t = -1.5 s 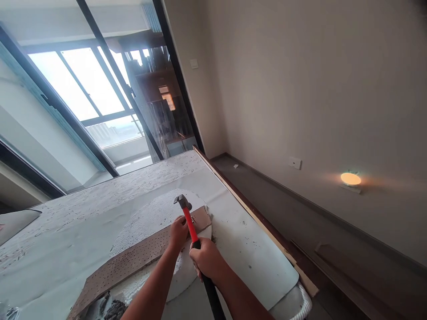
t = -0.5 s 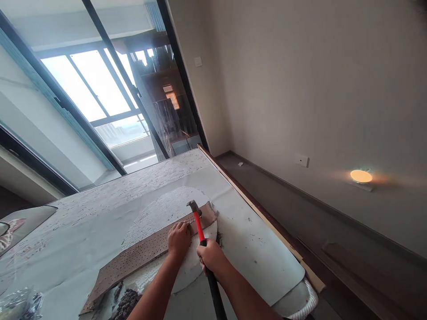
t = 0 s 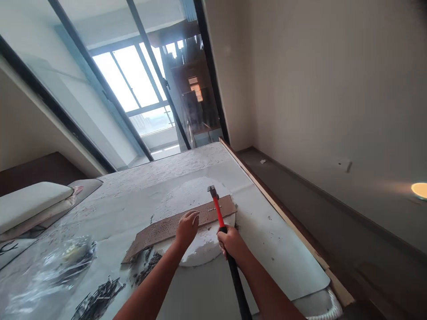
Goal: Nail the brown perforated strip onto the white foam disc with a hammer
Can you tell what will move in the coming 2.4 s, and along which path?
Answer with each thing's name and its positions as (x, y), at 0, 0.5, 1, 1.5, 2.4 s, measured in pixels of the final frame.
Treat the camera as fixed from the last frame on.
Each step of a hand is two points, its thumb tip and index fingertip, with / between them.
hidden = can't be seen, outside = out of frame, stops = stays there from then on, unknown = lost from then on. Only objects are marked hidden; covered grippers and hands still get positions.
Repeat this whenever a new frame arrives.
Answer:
red and black claw hammer: (223, 230) (228, 240) (217, 235) (214, 232) (223, 225)
single steel nail: hidden (160, 306) (163, 280) (187, 248) (223, 199)
left hand: (197, 217)/(201, 214) (152, 310)/(153, 312) (162, 286)/(160, 290) unknown
right hand: (218, 237)/(219, 234) (220, 245)/(220, 243) (212, 245)/(213, 241) (214, 244)/(212, 240) (220, 234)/(220, 231)

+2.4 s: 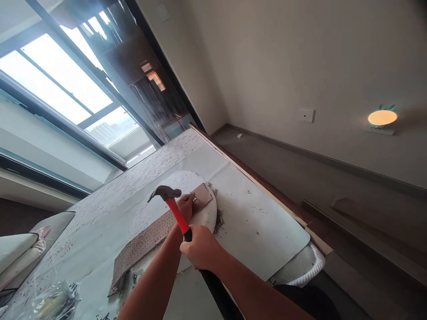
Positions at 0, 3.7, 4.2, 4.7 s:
red and black claw hammer: (188, 236) (194, 224) stops
right hand: (185, 249)/(185, 244) (188, 237)/(189, 233) (187, 236)/(188, 232) (190, 235)/(192, 231)

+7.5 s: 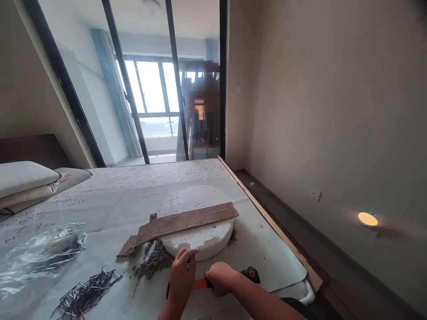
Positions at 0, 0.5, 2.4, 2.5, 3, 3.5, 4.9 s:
left hand: (195, 252)/(200, 254) (193, 259)/(202, 257) (205, 248)/(209, 243) (205, 247)/(208, 242) (207, 239)/(210, 247) stops
right hand: (215, 291)/(212, 285) (215, 273)/(215, 270) (216, 212)/(213, 211) (214, 207)/(212, 207) (206, 238)/(205, 237) (223, 235)/(223, 235) (218, 213)/(219, 212)

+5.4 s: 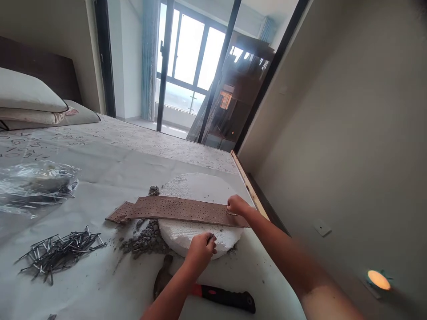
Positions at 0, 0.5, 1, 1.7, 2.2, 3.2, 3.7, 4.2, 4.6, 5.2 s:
small handful of steel nails: (211, 239) (204, 231) (210, 243) (208, 241) (209, 241) (209, 244) stops
left hand: (215, 238)/(217, 246) (211, 228)/(212, 234) (217, 231)/(217, 237) (212, 230)/(216, 233) stops
right hand: (230, 208)/(229, 209) (226, 213)/(225, 215) (216, 231)/(214, 234) (232, 214)/(231, 216) (232, 215)/(229, 215) (230, 215)/(230, 214) (231, 213)/(231, 213) (228, 209)/(227, 211) (211, 233)/(209, 232) (234, 216)/(232, 217)

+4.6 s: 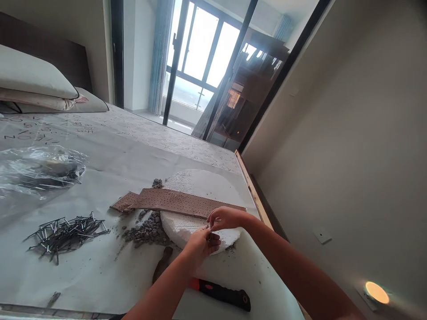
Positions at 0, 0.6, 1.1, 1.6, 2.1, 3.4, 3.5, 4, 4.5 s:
right hand: (213, 228)/(210, 227) (235, 214)/(234, 215) (234, 210)/(234, 213) (235, 204)/(233, 207) (212, 229)/(211, 229) (238, 216)/(235, 217) (237, 216)/(234, 216) (235, 213)/(235, 214) unknown

